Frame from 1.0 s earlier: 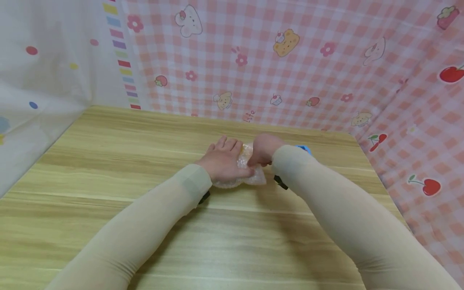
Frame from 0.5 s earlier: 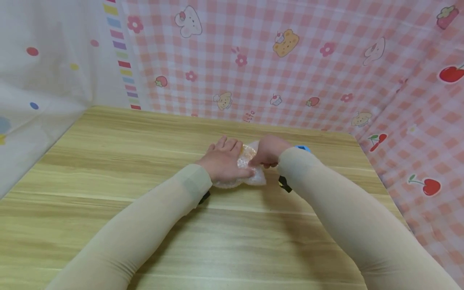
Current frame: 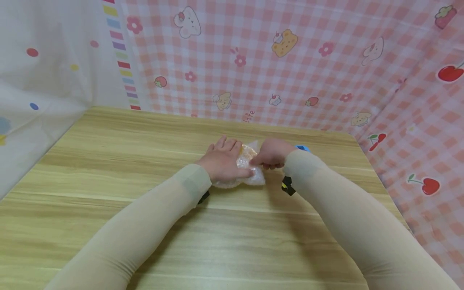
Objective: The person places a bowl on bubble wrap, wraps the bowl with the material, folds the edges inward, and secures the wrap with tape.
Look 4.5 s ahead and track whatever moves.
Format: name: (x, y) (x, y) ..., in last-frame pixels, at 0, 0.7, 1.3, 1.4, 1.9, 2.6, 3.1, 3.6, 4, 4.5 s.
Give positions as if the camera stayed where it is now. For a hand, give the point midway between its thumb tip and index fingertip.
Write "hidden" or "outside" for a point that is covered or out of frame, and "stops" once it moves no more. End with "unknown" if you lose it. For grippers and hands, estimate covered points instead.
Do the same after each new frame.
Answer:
right hand: (255, 165) (258, 166) (260, 166) (260, 167) (259, 166) (252, 158) (249, 156) (250, 155) (254, 150) (260, 145)

